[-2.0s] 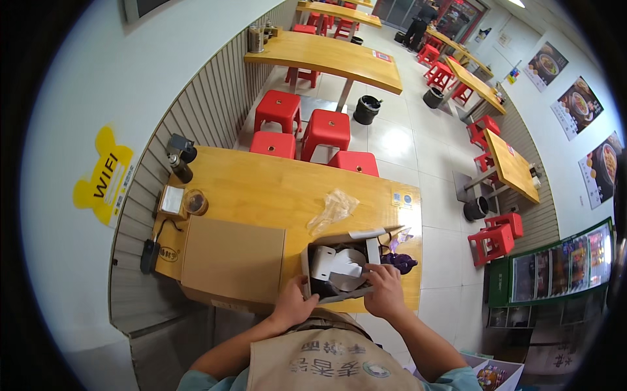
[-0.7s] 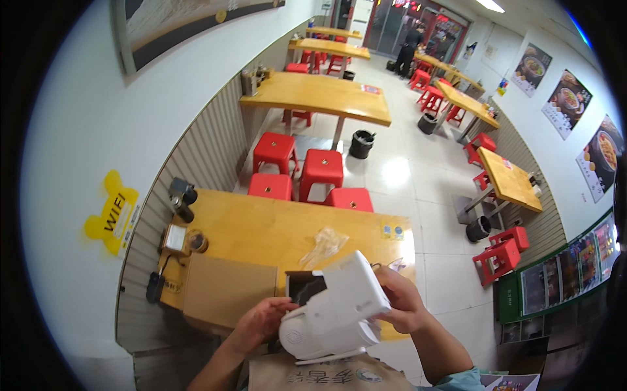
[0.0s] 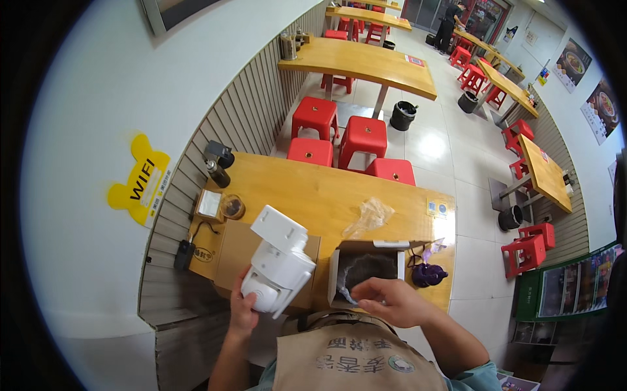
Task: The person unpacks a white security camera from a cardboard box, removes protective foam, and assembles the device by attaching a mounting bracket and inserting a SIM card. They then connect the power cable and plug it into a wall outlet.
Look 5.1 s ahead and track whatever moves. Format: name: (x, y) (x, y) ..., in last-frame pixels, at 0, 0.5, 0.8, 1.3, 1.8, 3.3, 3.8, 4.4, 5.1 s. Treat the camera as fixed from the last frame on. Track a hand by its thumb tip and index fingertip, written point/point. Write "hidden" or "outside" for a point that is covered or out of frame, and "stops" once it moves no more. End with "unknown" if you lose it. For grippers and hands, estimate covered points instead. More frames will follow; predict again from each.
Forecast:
white security camera: (278, 264) (368, 269) (442, 278) (458, 329) (431, 317) (414, 299) stops
clear air-cushion wrap: (364, 275) (370, 277) (373, 278) (379, 280) (369, 274) (362, 280) (359, 275) (195, 212) (259, 254)
left hand: (254, 296)/(251, 267) (351, 326)/(303, 301) (384, 357)/(388, 327) (363, 283)/(362, 267) (358, 281)/(359, 261) (343, 265)/(344, 257) (326, 256)/(329, 254) (171, 263)/(166, 254) (262, 294)/(250, 284)
right hand: (362, 304)/(357, 293) (414, 274)/(394, 240) (507, 261)/(471, 233) (483, 309)/(465, 302) (454, 303)/(440, 295) (388, 276)/(396, 276) (393, 268)/(392, 275) (402, 271)/(408, 270) (342, 270)/(341, 268)

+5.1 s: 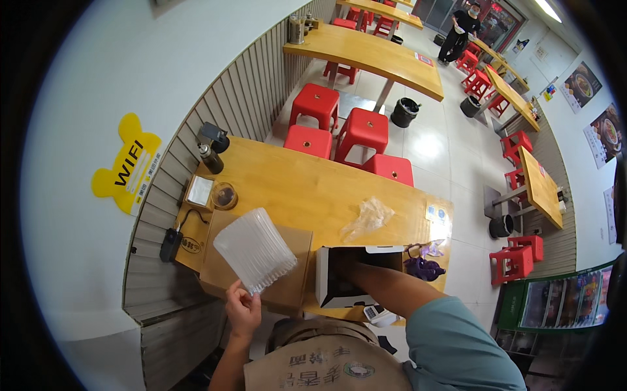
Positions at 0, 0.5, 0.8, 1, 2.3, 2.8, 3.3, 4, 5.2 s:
green and white memory card pack: hidden (368, 305) (398, 325) (409, 331) (425, 348) (423, 352) (426, 350) (426, 336) (423, 324)
left hand: (256, 294)/(242, 283) (344, 307)/(350, 310) (386, 325)/(384, 325) (399, 333)/(398, 333) (428, 335)/(418, 346) (424, 332)/(411, 340) (429, 350)/(420, 345) (426, 343)/(425, 337) (419, 336)/(415, 327)
right hand: (337, 269)/(336, 267) (387, 319)/(378, 310) (417, 337)/(423, 324) (419, 336)/(409, 331) (427, 346)/(427, 348) (434, 344)/(435, 346) (425, 353)/(427, 344) (429, 346)/(437, 346) (427, 340)/(433, 332)

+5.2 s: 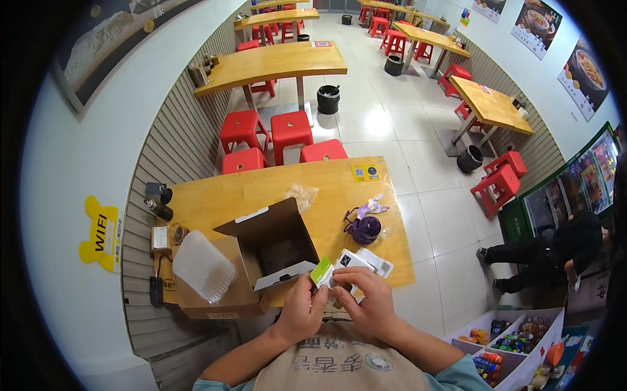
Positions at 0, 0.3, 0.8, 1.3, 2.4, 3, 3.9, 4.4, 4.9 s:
green and white memory card pack: (324, 275) (323, 275) (323, 274) (325, 277) (325, 277) (328, 282) (329, 296) (337, 297) (350, 301)
left hand: (326, 288)/(323, 281) (328, 292)/(324, 279) (327, 291)/(322, 282) (325, 293)/(324, 275) (330, 296)/(325, 287) (332, 296)/(325, 284) (327, 307)/(325, 302) (329, 304)/(330, 301) (341, 313)/(341, 307)
right hand: (337, 291)/(339, 280) (333, 294)/(334, 280) (333, 293)/(333, 280) (334, 292)/(334, 285) (334, 293)/(334, 276) (334, 293)/(334, 277) (335, 306)/(341, 305) (339, 309)/(342, 306) (348, 316)/(348, 305)

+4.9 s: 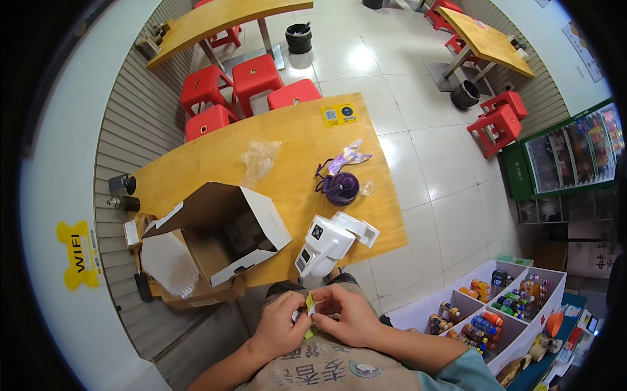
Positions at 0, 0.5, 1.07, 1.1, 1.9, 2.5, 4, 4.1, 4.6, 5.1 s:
white security camera: (328, 243) (328, 243) (328, 243) (328, 243) (331, 252) (346, 259) (362, 233) (366, 236) (380, 222) (367, 247)
green and white memory card pack: (309, 313) (305, 312) (276, 269) stops
left hand: (308, 313)/(307, 306) (305, 313)/(304, 308) (273, 273)/(268, 264) (272, 273)/(267, 265) (318, 269)/(312, 257) (293, 259)/(317, 252) (301, 271)/(299, 236) (295, 282)/(296, 245) (354, 355)/(364, 345) (348, 333)/(332, 316)
right hand: (316, 317)/(317, 300) (322, 308)/(317, 300) (339, 254)/(347, 256) (339, 252)/(346, 253) (336, 261)/(341, 265) (340, 301)/(343, 275) (394, 229)/(408, 194) (404, 222)/(406, 188) (407, 209)/(362, 191) (390, 231)/(335, 214)

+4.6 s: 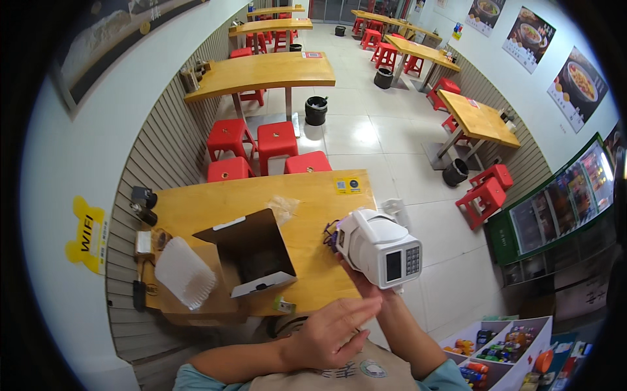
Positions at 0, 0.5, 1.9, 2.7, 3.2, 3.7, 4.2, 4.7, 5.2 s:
white security camera: (377, 246) (374, 252) (373, 255) (367, 290) (320, 292) (316, 271) stops
green and white memory card pack: (285, 306) (285, 306) (285, 306) (285, 306) (285, 306) (285, 306) (281, 304) (277, 305) (266, 299)
left hand: (363, 325)/(371, 306) (360, 304)/(352, 288) (376, 306)/(380, 293) (338, 321)/(341, 311) (317, 310)/(316, 306) (313, 294)/(313, 290) (291, 309)/(282, 310) (281, 311)/(280, 315) (266, 308)/(263, 307)
right hand: (394, 244)/(366, 232) (383, 251)/(350, 241) (379, 252)/(343, 246) (394, 266)/(358, 264) (331, 273)/(312, 279) (326, 263)/(329, 263) (324, 291)/(337, 267) (289, 308)/(288, 305) (271, 305)/(275, 301)

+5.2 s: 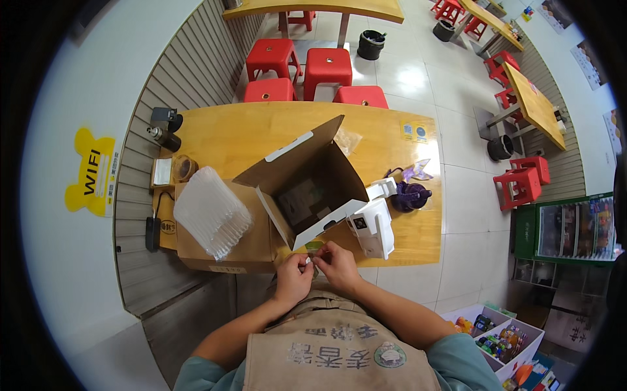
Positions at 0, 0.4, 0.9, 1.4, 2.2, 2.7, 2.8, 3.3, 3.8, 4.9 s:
green and white memory card pack: (315, 254) (314, 256) (316, 257) (325, 256) (329, 253) (329, 256) (328, 256) (327, 259) (327, 257) (332, 261)
left hand: (309, 262)/(306, 260) (311, 261)/(307, 259) (319, 265)/(315, 256) (322, 264)/(321, 255) (324, 259)/(322, 252) (322, 258)/(325, 251) (321, 257)/(327, 251) (316, 259)/(327, 252) (320, 259)/(325, 252) (330, 262)/(325, 259)
right hand: (316, 259)/(321, 254) (319, 264)/(325, 256) (322, 266)/(327, 259) (328, 264)/(330, 257) (330, 264)/(333, 261) (336, 260)/(336, 261) (336, 260)/(337, 261) (338, 261)/(338, 263) (338, 260)/(339, 261) (339, 265)/(340, 261)

